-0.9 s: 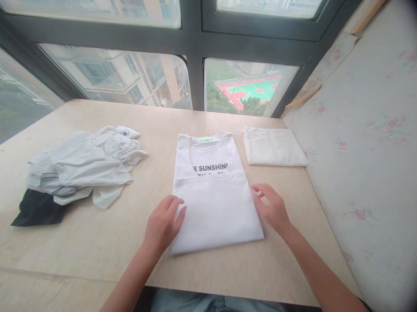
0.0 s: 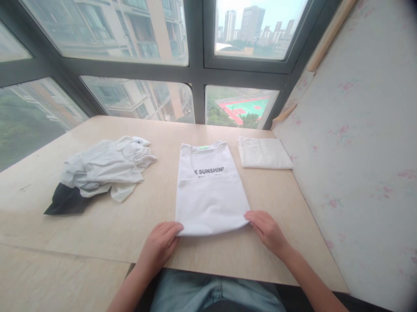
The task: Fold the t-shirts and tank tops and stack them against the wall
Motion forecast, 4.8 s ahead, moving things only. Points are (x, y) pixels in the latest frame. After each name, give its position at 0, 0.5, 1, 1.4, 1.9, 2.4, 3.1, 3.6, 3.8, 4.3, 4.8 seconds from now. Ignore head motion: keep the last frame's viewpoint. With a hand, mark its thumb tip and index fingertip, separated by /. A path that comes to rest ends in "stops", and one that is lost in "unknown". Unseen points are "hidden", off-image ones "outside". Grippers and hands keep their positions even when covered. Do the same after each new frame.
white tank top with SUNSHINE lettering: (210, 189) (217, 213) (215, 192) (215, 192) (214, 192) (213, 190) (216, 211) (217, 217) (227, 200) (260, 149) (263, 151)
left hand: (175, 233)/(183, 230) (166, 242)/(165, 241) (187, 169)/(185, 166) (184, 172)/(182, 167) (195, 178)/(195, 166) (204, 185)/(197, 173) (188, 219)/(179, 205) (192, 212)/(189, 206) (203, 196)/(200, 191) (243, 154)/(238, 146) (238, 156)/(236, 150)
right hand: (254, 222)/(244, 219) (276, 218)/(270, 207) (238, 163)/(235, 162) (237, 166)/(238, 161) (229, 174)/(225, 166) (225, 178)/(225, 168) (252, 218)/(254, 203) (252, 209)/(248, 197) (265, 193)/(261, 181) (285, 145)/(286, 137) (262, 177)/(259, 167)

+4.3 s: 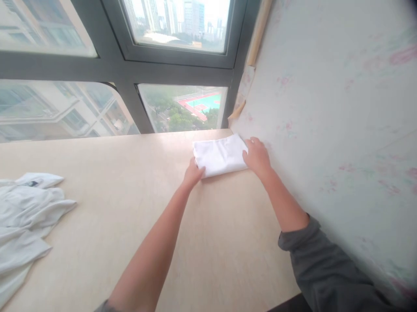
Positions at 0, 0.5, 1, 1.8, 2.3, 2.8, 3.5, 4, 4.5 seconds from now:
white t-shirt with cartoon bear print: (23, 217) (23, 217) (23, 217) outside outside (155, 259) (166, 266) (172, 272) (179, 279)
left hand: (204, 167)/(198, 157) (200, 170)/(196, 162) (162, 204)/(165, 194) (23, 268)/outside outside (186, 258)/(191, 242) (164, 299)/(167, 279) (173, 263)/(176, 265) (178, 258)/(184, 246)
right hand: (244, 150)/(243, 141) (229, 187)/(224, 176) (216, 214)/(209, 204) (215, 214)/(209, 204) (217, 214)/(211, 204) (217, 212)/(215, 201) (232, 269)/(220, 250) (240, 241)/(234, 239) (253, 248)/(241, 236)

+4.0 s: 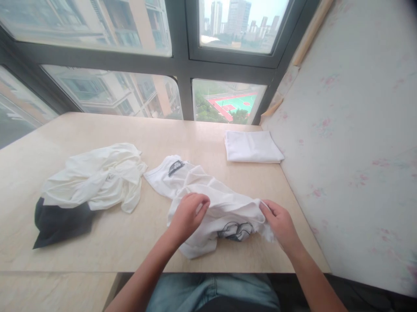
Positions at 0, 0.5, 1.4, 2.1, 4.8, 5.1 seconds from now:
white t-shirt with cartoon bear print: (208, 205) (214, 209) (207, 211) (213, 213) (256, 211) (219, 191)
left hand: (208, 204)/(209, 207) (210, 204)/(214, 198) (185, 205)/(191, 197) (189, 216)/(199, 204) (209, 226)/(214, 229) (156, 150)/(159, 157)
right hand: (259, 205)/(254, 205) (271, 206)/(261, 201) (253, 200)/(249, 202) (261, 192)/(259, 191) unknown

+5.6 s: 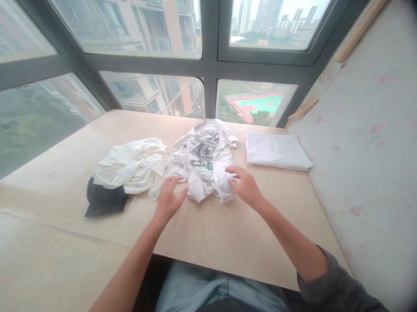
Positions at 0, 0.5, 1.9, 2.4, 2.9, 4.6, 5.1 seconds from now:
white t-shirt with cartoon bear print: (205, 159) (210, 160) (212, 171) (214, 185) (217, 181) hidden (221, 155)
left hand: (187, 187)/(184, 178) (193, 187)/(196, 186) (159, 194)/(154, 189) (158, 212)/(151, 208) (142, 181)/(139, 179) unknown
right hand: (233, 177)/(227, 168) (253, 180)/(249, 168) (280, 192)/(276, 195) (297, 256)/(296, 254) (306, 194)/(301, 199) unknown

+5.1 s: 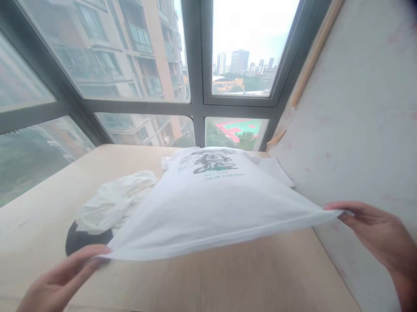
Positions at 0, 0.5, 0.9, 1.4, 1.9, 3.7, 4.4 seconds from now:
white t-shirt with cartoon bear print: (214, 184) (216, 212) (216, 214) (216, 214) (216, 214) (214, 215) (222, 216)
right hand: (324, 220)/(318, 216) (312, 266)/(308, 264) (239, 245)/(232, 230) (193, 265)/(188, 241) (246, 254)/(241, 232) (157, 161)/(151, 161) (180, 164)/(180, 162)

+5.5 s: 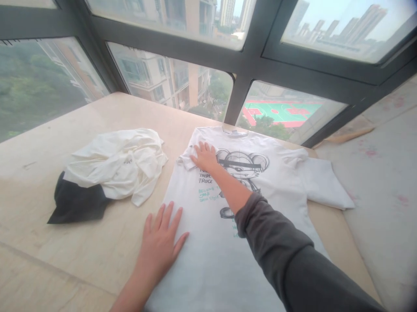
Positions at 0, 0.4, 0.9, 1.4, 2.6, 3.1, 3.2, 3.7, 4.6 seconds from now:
left hand: (183, 232)/(181, 210) (162, 258)/(160, 236) unknown
right hand: (191, 156)/(195, 147) (221, 211)/(221, 193) (281, 273)/(279, 251) (318, 267)/(315, 254) (291, 151)/(294, 149) (302, 151)/(303, 151) (302, 150)/(301, 151) (309, 151)/(301, 156) (281, 168)/(278, 154)

